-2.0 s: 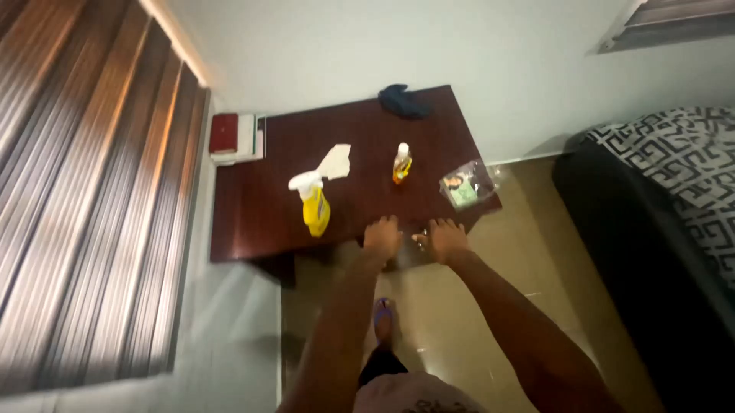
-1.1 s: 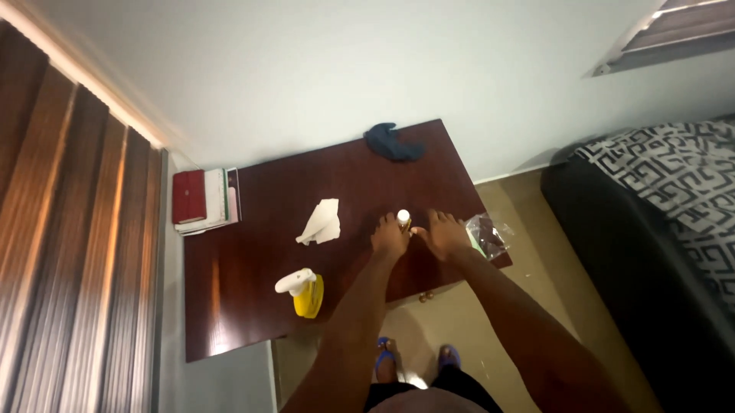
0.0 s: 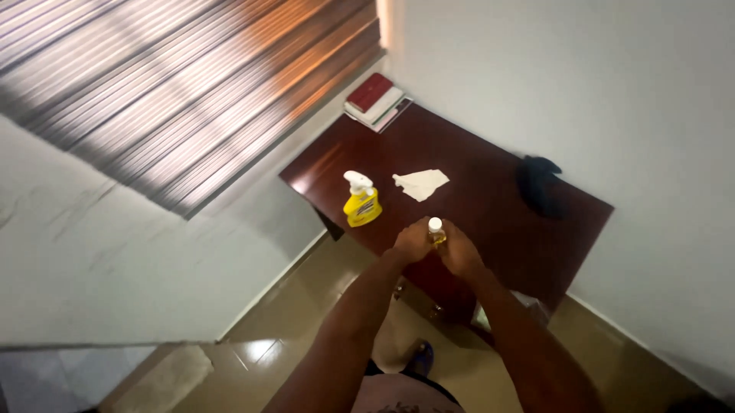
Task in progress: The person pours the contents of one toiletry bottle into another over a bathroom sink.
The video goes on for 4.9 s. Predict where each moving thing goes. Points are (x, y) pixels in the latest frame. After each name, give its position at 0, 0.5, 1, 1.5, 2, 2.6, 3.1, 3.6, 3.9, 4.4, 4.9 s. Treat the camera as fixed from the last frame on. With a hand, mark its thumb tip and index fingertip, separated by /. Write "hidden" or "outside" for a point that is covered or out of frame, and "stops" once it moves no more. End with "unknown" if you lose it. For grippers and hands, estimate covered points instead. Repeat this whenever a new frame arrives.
clear bottle of amber liquid with yellow label: (438, 237) (437, 236) (421, 238) (384, 264) (339, 291) (303, 291) (283, 278) (231, 281) (209, 268) (142, 200) (80, 144)
white cap of the amber bottle: (435, 224) (433, 224) (414, 220) (371, 251) (324, 287) (280, 288) (259, 273) (201, 269) (173, 253) (99, 178) (34, 116)
left hand: (438, 242)/(431, 226) (438, 235)/(425, 229) (423, 234)/(410, 224) (381, 258)/(367, 256) (337, 287)/(318, 290) (294, 290)/(282, 299) (271, 275)/(261, 281) (223, 279)/(212, 281) (205, 264)/(191, 267) (141, 199)/(132, 205) (83, 145)/(81, 156)
right hand: (437, 241)/(438, 219) (434, 249)/(435, 214) (418, 237)/(421, 228) (379, 265)/(382, 248) (337, 289)/(332, 272) (296, 270)/(280, 268) (261, 276)/(257, 266) (210, 275)/(209, 267) (190, 261)/(192, 251) (123, 193)/(117, 185) (63, 139)/(66, 137)

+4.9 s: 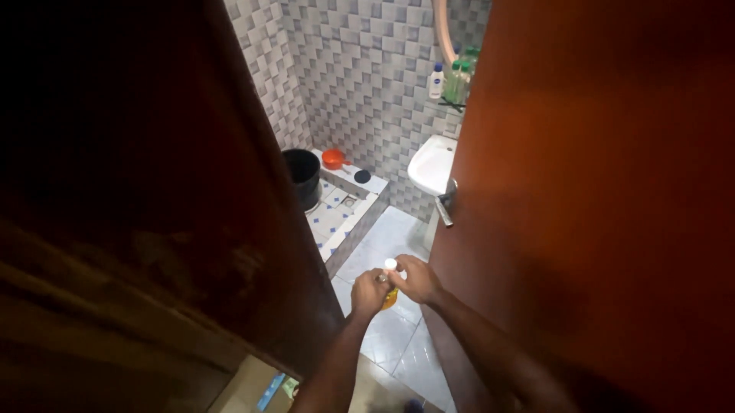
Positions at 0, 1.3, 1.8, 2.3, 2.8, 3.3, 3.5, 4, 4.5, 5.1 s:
clear bottle of amber liquid with yellow label: (389, 289) (384, 152) (359, 124) (350, 112) (359, 125) (381, 124) (389, 122) (400, 120) stops
white cap of the amber bottle: (390, 264) (385, 142) (360, 116) (352, 102) (363, 116) (390, 119) (397, 119) (409, 116) (409, 116) (414, 106)
left hand: (394, 279)/(387, 276) (382, 150)/(381, 159) (359, 124)/(356, 132) (354, 114)/(348, 119) (364, 122)/(357, 127) (384, 125)/(382, 123) (392, 124)/(392, 120) (400, 121)/(402, 119) (400, 121)/(401, 120) (404, 113)/(409, 112)
right hand: (388, 273)/(394, 267) (382, 146)/(389, 148) (356, 115)/(364, 118) (348, 96)/(353, 106) (366, 112)/(378, 124) (412, 118)/(424, 132) (432, 131)/(442, 150) (434, 136)/(442, 155) (427, 127)/(427, 144) (414, 114)/(422, 123)

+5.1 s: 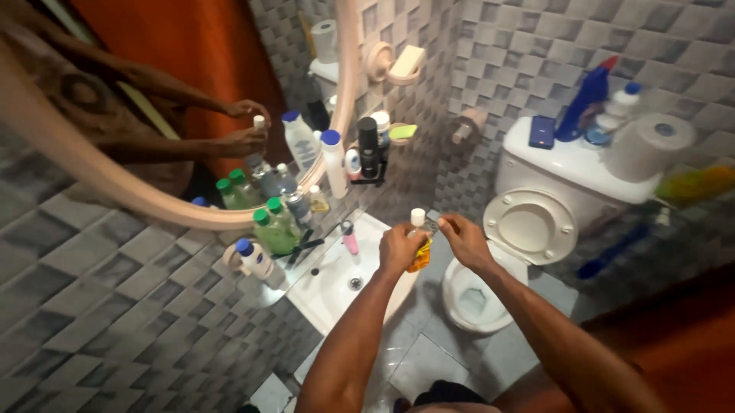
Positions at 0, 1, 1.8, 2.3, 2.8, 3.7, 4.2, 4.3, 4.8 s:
clear bottle of amber liquid with yellow label: (418, 247) (419, 209) (432, 195) (429, 196) (436, 205) (434, 166) (420, 165) (421, 164) (434, 147)
white cap of the amber bottle: (418, 216) (416, 186) (423, 172) (421, 175) (430, 184) (428, 138) (412, 128) (411, 123) (420, 109)
small clear bottle: (319, 201) (319, 201) (319, 201) (319, 201) (393, 210) (415, 179) (400, 165) (404, 164) (409, 156)
white cap of the small bottle: (315, 189) (315, 189) (315, 189) (315, 189) (386, 199) (410, 165) (398, 152) (401, 151) (404, 145)
left hand: (427, 233)/(414, 226) (419, 197)/(411, 191) (430, 189)/(414, 171) (399, 198)/(379, 184) (404, 199)/(390, 192) (422, 163)/(411, 154) (412, 147)/(392, 144) (421, 147)/(391, 134) (432, 130)/(408, 124)
right hand: (440, 222)/(442, 220) (420, 200)/(421, 183) (445, 193)/(439, 176) (442, 198)/(442, 182) (448, 205)/(448, 193) (437, 164)/(437, 148) (420, 154)/(420, 147) (423, 155)/(425, 148) (443, 120)/(434, 106)

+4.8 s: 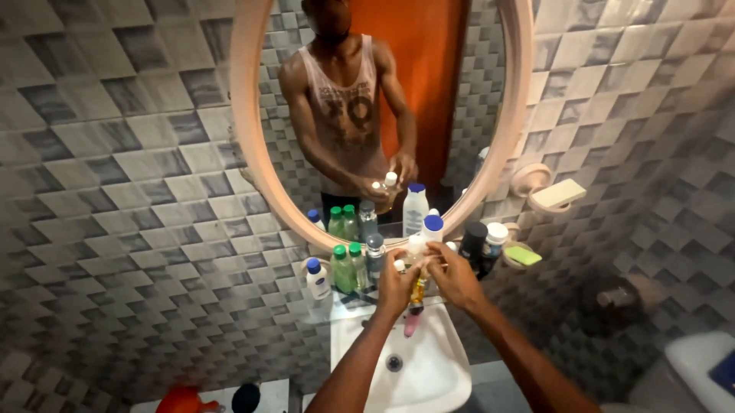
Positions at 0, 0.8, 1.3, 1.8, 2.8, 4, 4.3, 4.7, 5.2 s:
clear bottle of amber liquid with yellow label: (417, 281) (416, 266) (406, 265) (408, 269) (395, 266) (407, 267) (409, 263) (406, 262) (405, 251)
white cap of the amber bottle: (416, 242) (417, 229) (406, 229) (412, 233) (421, 278) hidden hidden hidden hidden
small clear bottle: (400, 276) (397, 268) (389, 267) (391, 270) (376, 277) (375, 283) (378, 288) (387, 294) (389, 295)
white cap of the small bottle: (400, 265) (397, 256) (388, 255) (391, 258) (376, 265) (376, 271) (378, 277) (388, 282) (392, 283)
left hand: (420, 264)/(403, 250) (418, 255)/(403, 238) (410, 252)/(398, 240) (414, 256)/(401, 244) (395, 259)/(385, 247) (392, 263)/(389, 254) (395, 270)/(390, 266) (404, 278)/(397, 268) (407, 288)/(389, 258)
right hand: (430, 261)/(429, 245) (405, 228)/(425, 231) (407, 238)/(402, 213) (408, 239)/(410, 228) (418, 285)/(420, 269) (415, 271)/(421, 261) (416, 270)/(423, 261) (413, 272)/(423, 258) (394, 283)/(393, 278)

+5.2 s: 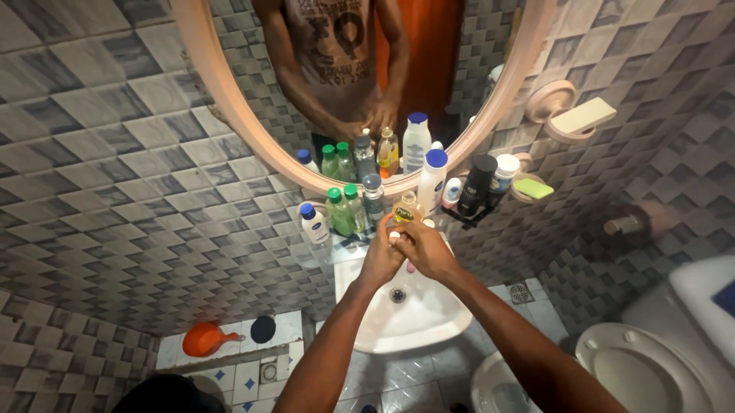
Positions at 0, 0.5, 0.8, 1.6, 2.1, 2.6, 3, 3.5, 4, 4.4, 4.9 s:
clear bottle of amber liquid with yellow label: (405, 212) (405, 212) (405, 212) (405, 212) (405, 212) (405, 212) (405, 212) (405, 212) (401, 217) (408, 219) (416, 198)
small clear bottle: (392, 247) (384, 240) (379, 245) (373, 241) (372, 242) (365, 236) (365, 236) (370, 235) (373, 226) (382, 226) (382, 216)
white cap of the small bottle: (394, 236) (387, 228) (382, 234) (377, 230) (378, 230) (386, 245) (385, 240) (386, 238) (360, 222) stops
left hand: (409, 243)/(389, 212) (391, 238)/(393, 228) (393, 245)/(392, 236) (383, 240)/(386, 236) (385, 244)/(381, 237) (376, 234)/(375, 230) (373, 236)/(372, 223) (375, 235)/(371, 222) (374, 226)/(375, 212) (395, 230)/(383, 213) (405, 226)/(386, 203)
right hand: (395, 241)/(393, 235) (385, 227)/(390, 226) (391, 242)/(377, 231) (381, 242)/(372, 218) (385, 231)/(379, 223) (388, 250)/(389, 237) (388, 245)/(392, 234) (389, 244)/(396, 235) (403, 223)/(420, 204) (414, 215)/(423, 207) (425, 207)/(436, 187)

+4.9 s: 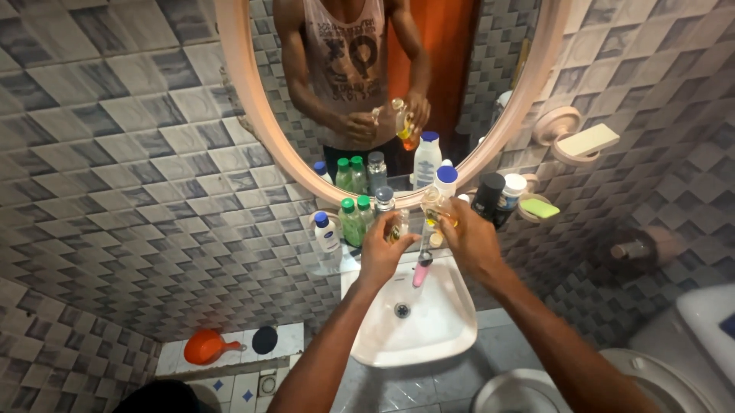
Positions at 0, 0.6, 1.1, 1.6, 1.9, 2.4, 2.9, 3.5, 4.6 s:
clear bottle of amber liquid with yellow label: (434, 211) (441, 150) (444, 126) stops
small clear bottle: (396, 227) (403, 172) (409, 154) (413, 148) (415, 147) (418, 147) (418, 148) stops
left hand: (419, 238)/(401, 215) (421, 183)/(404, 157) (430, 166)/(411, 139) (432, 163)/(414, 134) (433, 162)/(416, 134) (436, 164)/(418, 134) (436, 166)/(420, 137) stops
right hand: (440, 220)/(451, 200) (445, 162)/(451, 143) (455, 145)/(457, 120) (461, 137)/(458, 112) (466, 138)/(460, 112) stops

